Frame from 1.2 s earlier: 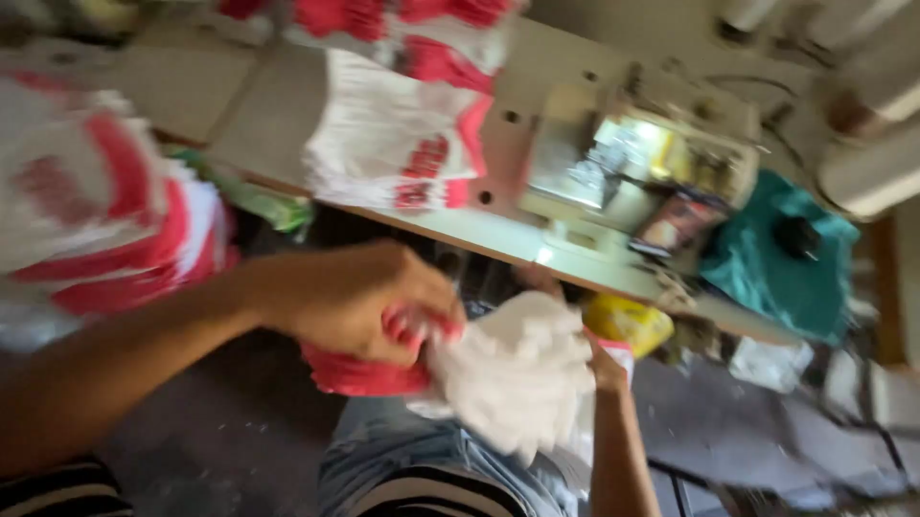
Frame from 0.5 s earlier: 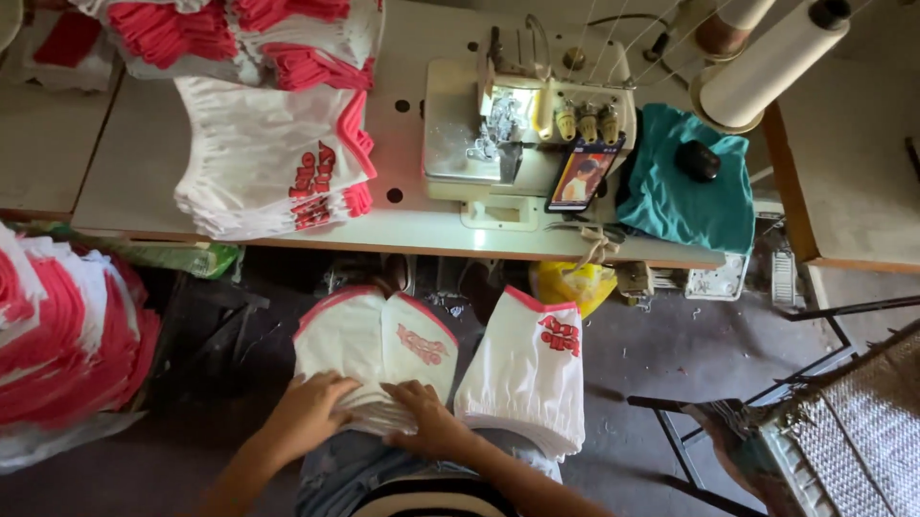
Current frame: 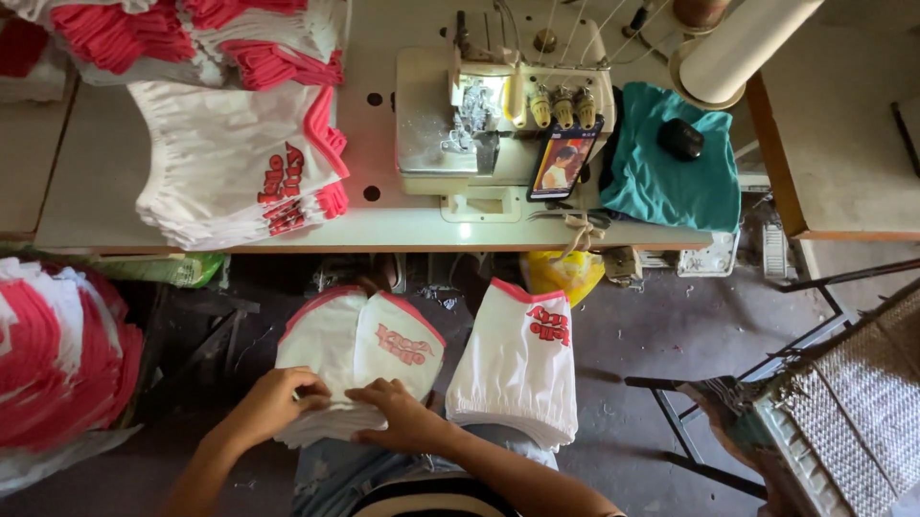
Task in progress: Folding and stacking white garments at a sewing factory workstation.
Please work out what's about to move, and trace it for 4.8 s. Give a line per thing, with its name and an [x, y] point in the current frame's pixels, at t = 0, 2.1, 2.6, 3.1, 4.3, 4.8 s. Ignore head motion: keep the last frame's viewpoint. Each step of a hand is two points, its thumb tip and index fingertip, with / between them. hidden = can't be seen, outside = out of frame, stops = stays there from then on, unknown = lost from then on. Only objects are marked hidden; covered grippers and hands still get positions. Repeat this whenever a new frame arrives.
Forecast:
white shorts with pink trim: [359, 352] [546, 309] [675, 401] [571, 304] [549, 353] [551, 360]
left hand: [331, 405]/[328, 401] [503, 201]/[490, 207] unknown
right hand: [353, 439]/[346, 393] [580, 367]/[593, 297] [581, 372]/[554, 342] [723, 394]/[692, 367] [568, 429]/[567, 419] [574, 398]/[560, 384]

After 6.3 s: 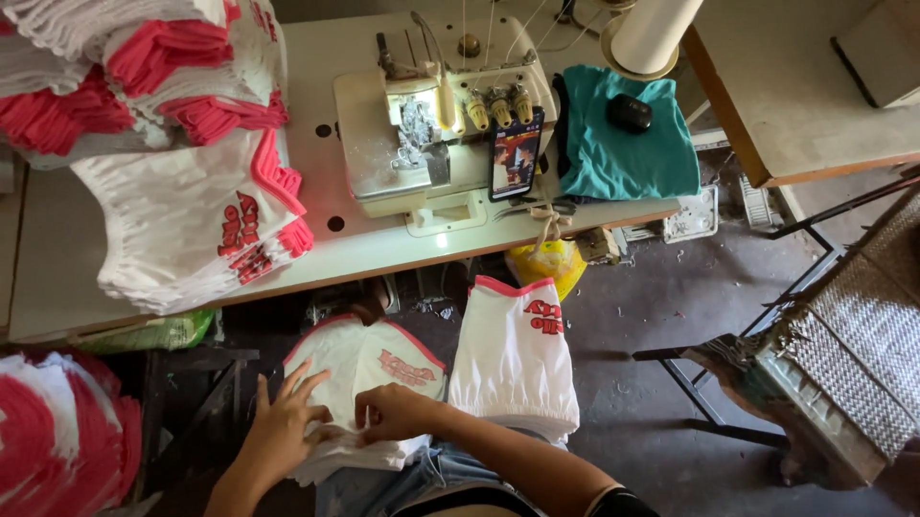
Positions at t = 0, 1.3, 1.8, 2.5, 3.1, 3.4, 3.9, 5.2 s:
white shorts with pink trim: [362, 376] [413, 333] [396, 326] [478, 387] [576, 293] [518, 332] [504, 347] [513, 349]
left hand: [325, 435]/[329, 426] [384, 421]/[338, 416] [337, 378]/[303, 399] [391, 443]/[370, 428] [505, 342]/[504, 329] [472, 400]/[470, 398] [457, 428]/[458, 427] [328, 406]/[322, 406]
right hand: [359, 442]/[361, 426] [486, 352]/[436, 335] [518, 378]/[481, 330] [712, 401]/[661, 381] [685, 334]/[692, 328] [585, 406]/[580, 402] [574, 428]/[558, 413] [352, 403]/[355, 406]

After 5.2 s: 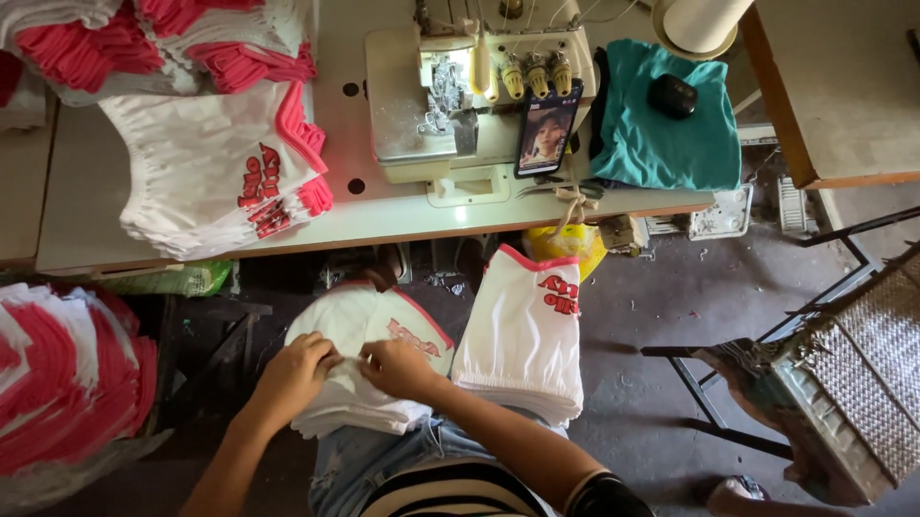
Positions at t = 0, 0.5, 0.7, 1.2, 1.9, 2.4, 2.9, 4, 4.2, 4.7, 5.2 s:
white shorts with pink trim: [367, 342] [384, 308] [410, 352] [408, 254] [393, 185] [367, 381] [474, 409] [590, 255] [537, 309] [522, 331] [525, 331]
left hand: [338, 366]/[331, 366] [346, 299]/[362, 273] [369, 288]/[407, 269] [353, 369]/[322, 368] [314, 312]/[292, 300] [384, 396]/[341, 398] [386, 404]/[357, 396] [504, 329]/[504, 319] [473, 370]/[478, 364] [466, 397]/[464, 395] [467, 401]/[471, 398]
right hand: [361, 365]/[363, 369] [427, 315]/[416, 293] [443, 345]/[430, 333] [484, 317]/[450, 270] [463, 299]/[456, 271] [446, 344]/[453, 367] [697, 371]/[633, 341] [676, 351]/[674, 350] [596, 389]/[594, 385] [560, 412]/[560, 397] [562, 416]/[563, 394]

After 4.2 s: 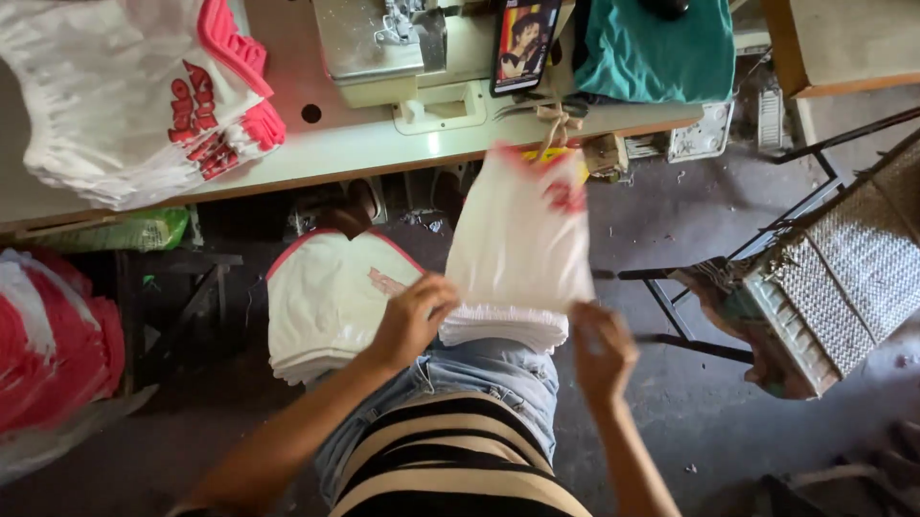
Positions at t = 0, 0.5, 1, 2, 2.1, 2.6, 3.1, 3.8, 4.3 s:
white shorts with pink trim: [520, 237] [505, 261] [510, 262] [483, 226] stops
white shorts with pink trim: [338, 290] [338, 290] [338, 290] [338, 290] [338, 290] [338, 290] [340, 285] [339, 238] [364, 303]
left hand: [455, 305]/[460, 299] [449, 332]/[447, 331] [451, 337]/[454, 333] [511, 315]/[510, 279] [513, 330]/[503, 280] [377, 323]/[369, 306] [318, 347]/[317, 347] [290, 239]/[322, 207] [344, 364]/[310, 352]
right hand: [579, 315]/[578, 312] [544, 340]/[544, 325] [546, 343]/[547, 322] [505, 227]/[484, 217] [484, 230]/[486, 197] [418, 261]/[412, 237] [350, 342]/[352, 342] [384, 245]/[382, 233] [446, 291]/[419, 294]

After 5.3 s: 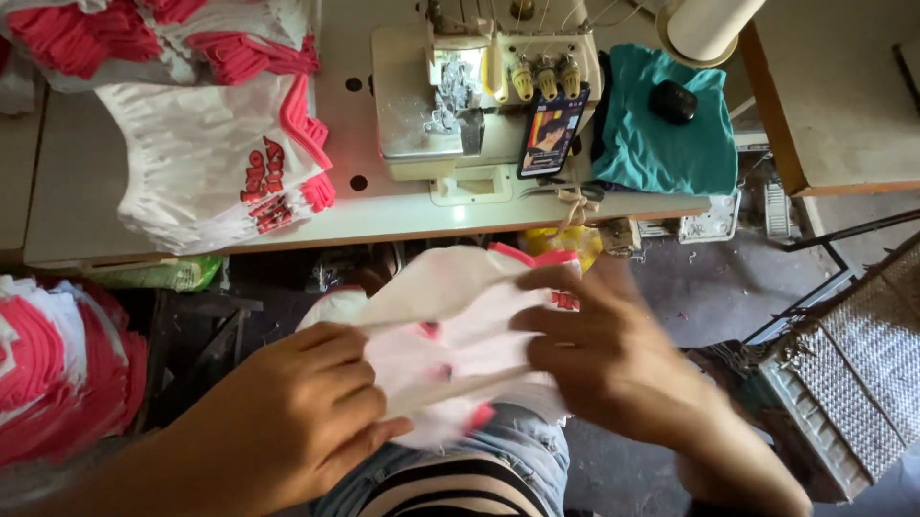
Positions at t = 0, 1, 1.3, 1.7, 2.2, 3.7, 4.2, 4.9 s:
white shorts with pink trim: [446, 337] [462, 320] [469, 345] [460, 326] [484, 332] [544, 324] [604, 405] [527, 303]
left hand: [411, 430]/[365, 423] [378, 360]/[366, 355] [378, 359]/[367, 356] [391, 360]/[374, 357] [395, 361]/[424, 374] [467, 347]/[463, 365] [538, 325]/[553, 330] [470, 372]/[466, 369]
right hand: [540, 340]/[553, 380] [579, 385]/[562, 341] [579, 373]/[560, 337] [579, 359]/[567, 332] [594, 369]/[597, 357] [655, 393]/[672, 387] [717, 346]/[721, 339] [567, 388]/[563, 378]

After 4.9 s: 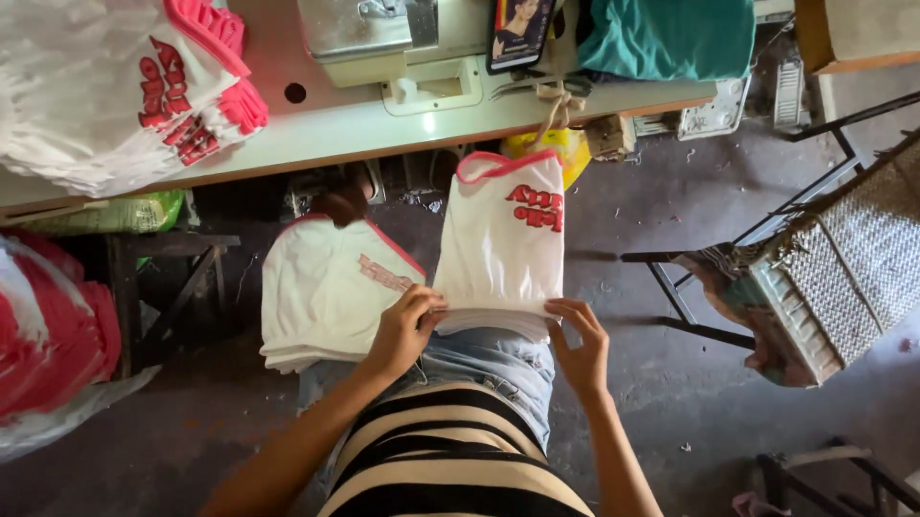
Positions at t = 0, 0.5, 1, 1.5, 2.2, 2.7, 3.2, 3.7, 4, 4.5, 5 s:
white shorts with pink trim: [503, 237] [496, 246] [489, 260] stops
white shorts with pink trim: [339, 280] [339, 280] [339, 280] [339, 280] [339, 280] [337, 283] [332, 285] [364, 239] [334, 375] [339, 119] [382, 368]
left hand: [449, 310]/[444, 307] [455, 319]/[463, 300] [550, 341]/[550, 328] [543, 333]/[572, 330] [475, 336]/[487, 319] [330, 354]/[329, 343] [315, 311]/[312, 308] [278, 252]/[314, 212] [266, 301]/[282, 300] [217, 268]/[196, 252] [344, 350]/[309, 351]
right hand: [553, 319]/[549, 309] [550, 335]/[548, 322] [512, 239]/[508, 228] [470, 219]/[483, 179] [442, 240]/[436, 211] [357, 360]/[349, 345] [324, 310]/[332, 306] [402, 212]/[410, 207] [460, 360]/[423, 355] [451, 191]/[415, 113] [536, 296]/[485, 324]

